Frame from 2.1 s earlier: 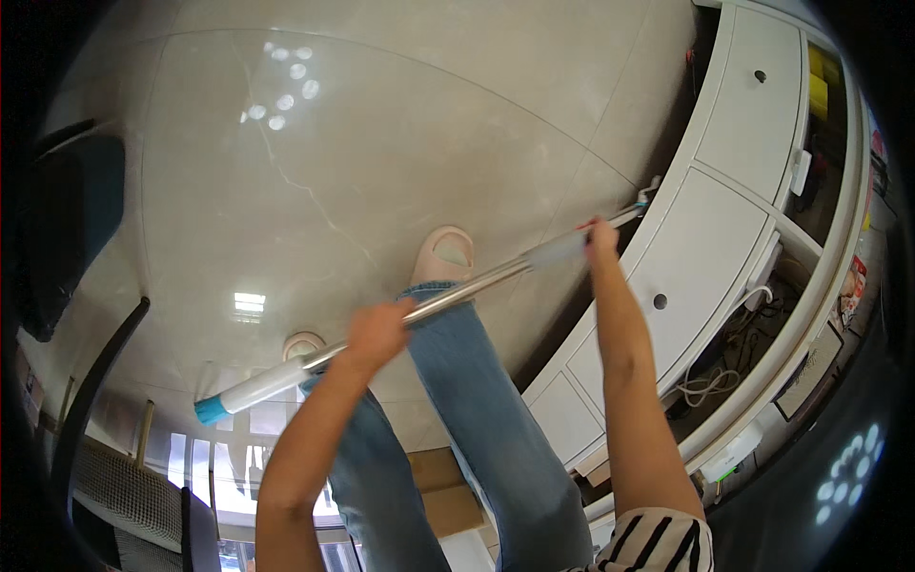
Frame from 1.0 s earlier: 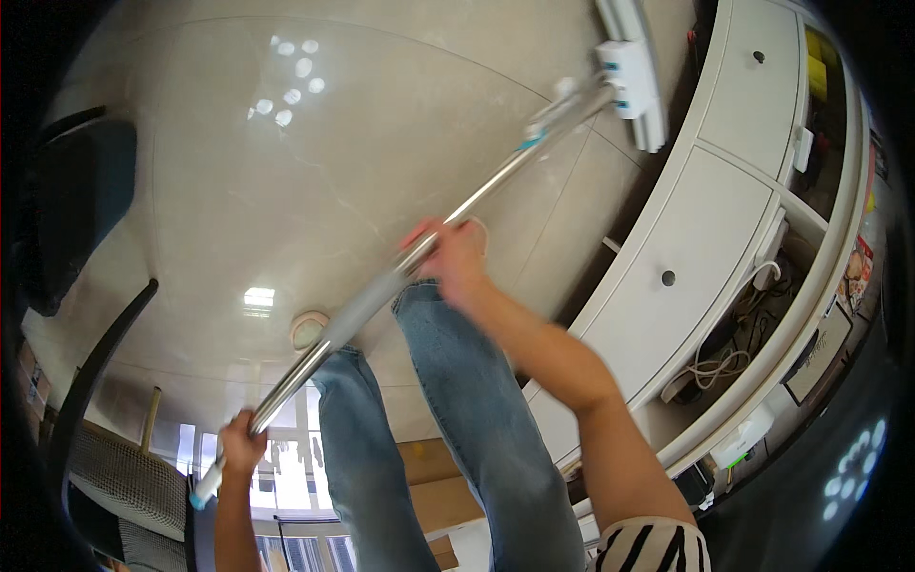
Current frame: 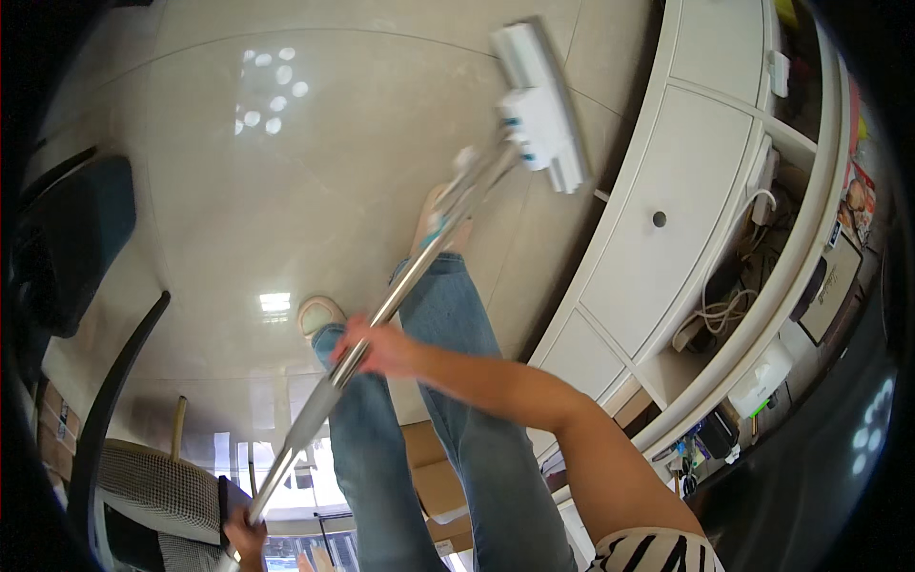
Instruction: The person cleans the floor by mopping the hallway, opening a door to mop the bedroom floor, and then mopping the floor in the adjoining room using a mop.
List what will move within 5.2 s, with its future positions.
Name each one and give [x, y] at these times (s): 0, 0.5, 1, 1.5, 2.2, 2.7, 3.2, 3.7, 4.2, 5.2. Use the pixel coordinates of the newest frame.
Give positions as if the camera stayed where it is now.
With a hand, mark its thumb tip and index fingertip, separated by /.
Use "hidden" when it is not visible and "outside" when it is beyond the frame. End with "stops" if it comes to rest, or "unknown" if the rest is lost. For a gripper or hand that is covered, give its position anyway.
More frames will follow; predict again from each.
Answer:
sponge mop with metal handle: [383, 315] [317, 370] [365, 435] [380, 358] [421, 330] [358, 408] [360, 368] [346, 260] [385, 183] [437, 242]
round glass and red bathroom scale: outside outside outside outside outside outside outside outside [655, 2] outside
left hand: [255, 521]/[248, 516] outside [226, 532]/[226, 531] [236, 399]/[235, 390] [295, 389]/[297, 378] [226, 555]/[223, 550] outside outside [353, 311]/[339, 300] [301, 533]/[291, 525]
right hand: [347, 339]/[349, 336] [291, 467]/[292, 461] [373, 425]/[374, 424] [433, 328]/[429, 330] [486, 285]/[478, 290] [344, 405]/[339, 412] [334, 435]/[333, 436] [535, 140]/[528, 144] [640, 33]/[642, 31] [519, 46]/[514, 63]

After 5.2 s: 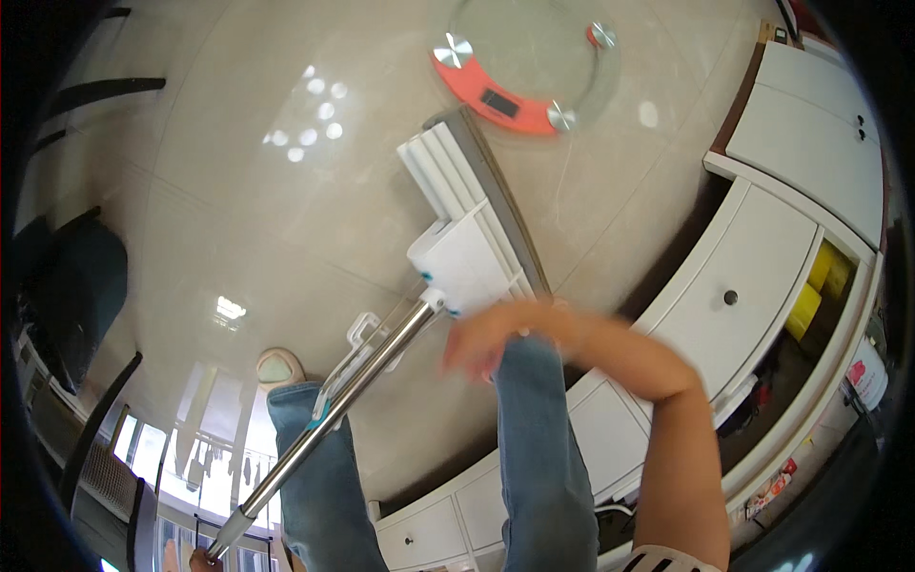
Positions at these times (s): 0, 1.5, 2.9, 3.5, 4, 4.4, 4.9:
sponge mop with metal handle: [353, 390] [530, 257] [459, 342] [497, 307] [394, 420] [264, 428] [258, 403]
left hand: outside/[192, 565] [392, 262]/[393, 249] [224, 464]/[218, 460] [402, 334]/[400, 322] [229, 501]/[223, 496] outside [279, 545]/[271, 544]
right hand: [435, 364]/[434, 355] [644, 253]/[635, 249] [539, 290]/[530, 292] [628, 269]/[623, 269] [501, 333]/[512, 333] [266, 442]/[293, 408] [488, 31]/[482, 30]

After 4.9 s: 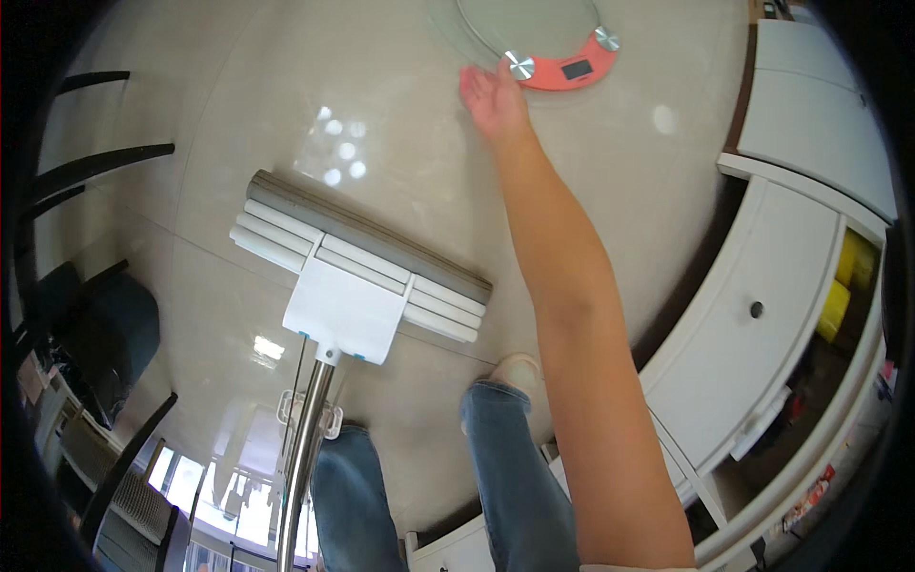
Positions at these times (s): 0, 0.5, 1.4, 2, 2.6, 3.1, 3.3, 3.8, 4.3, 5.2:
sponge mop with metal handle: [306, 436] [262, 421] [258, 425] [435, 443] [420, 526] [246, 544] [138, 519] hidden outside hidden
round glass and red bathroom scale: [532, 29] [561, 90] hidden hidden hidden hidden hidden hidden hidden hidden
left hand: [318, 565]/[310, 563] [294, 555]/[285, 552] [281, 563]/[271, 561] outside outside outside outside unknown
right hand: [490, 68]/[485, 67] [580, 134]/[569, 128] [486, 392]/[462, 387] [512, 324]/[518, 318] [484, 444]/[498, 435] [259, 487]/[289, 451] outside unknown

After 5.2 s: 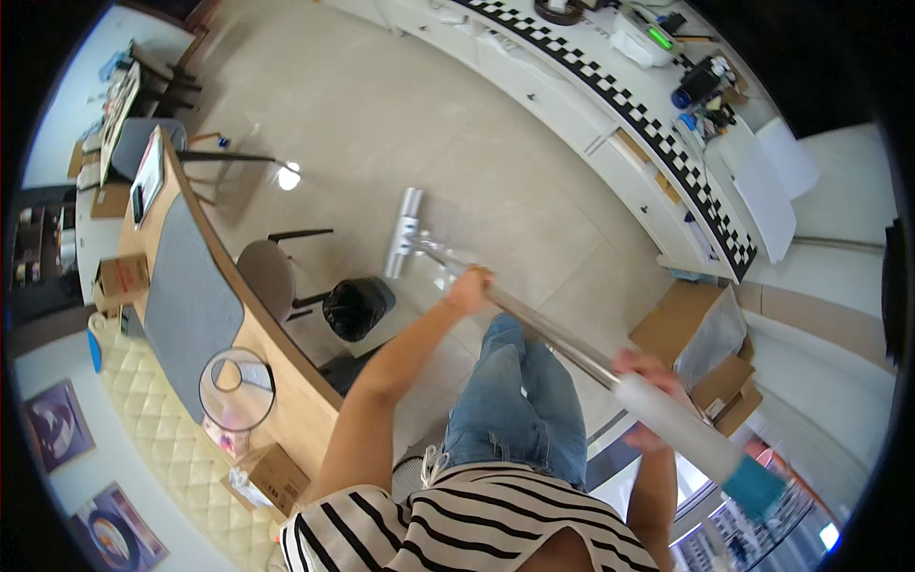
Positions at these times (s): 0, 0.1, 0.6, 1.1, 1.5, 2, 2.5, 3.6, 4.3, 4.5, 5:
sponge mop with metal handle: [522, 310] [489, 297] [530, 253] [658, 408] [626, 487] [584, 496] [494, 336] [619, 461] [629, 473] [668, 501] [661, 494]
left hand: [489, 297]/[487, 288] [448, 274]/[443, 265] [475, 206]/[479, 208] [625, 355]/[631, 356] [601, 458]/[604, 459] [566, 477]/[572, 476] [460, 285]/[467, 270] [600, 435]/[605, 431] [604, 439]/[604, 432] [653, 484]/[655, 479] [652, 488]/[657, 483]
right hand: [624, 441]/[642, 376] [569, 382]/[573, 345] [588, 305]/[601, 298] [686, 502]/[688, 500] outside outside [537, 420]/[537, 409] [670, 549]/[673, 539] [673, 532]/[680, 530] [712, 560]/[718, 556] [715, 549]/[720, 544]

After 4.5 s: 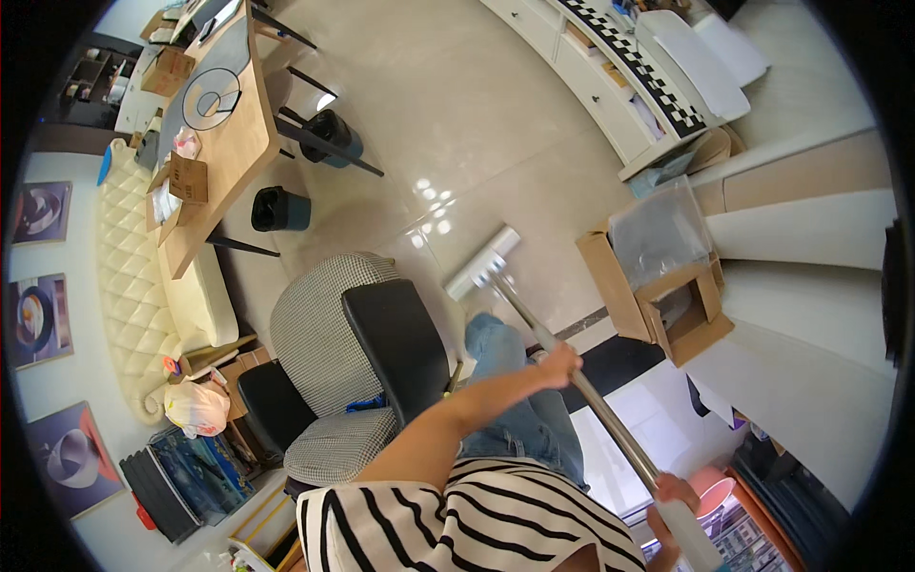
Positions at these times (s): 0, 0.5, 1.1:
sponge mop with metal handle: [580, 380] [571, 365] [522, 339]
left hand: [569, 379]/[572, 371] [562, 367]/[570, 361] [528, 336]/[528, 329]
right hand: [653, 509]/[666, 500] [660, 503]/[670, 491] [601, 472]/[613, 454]

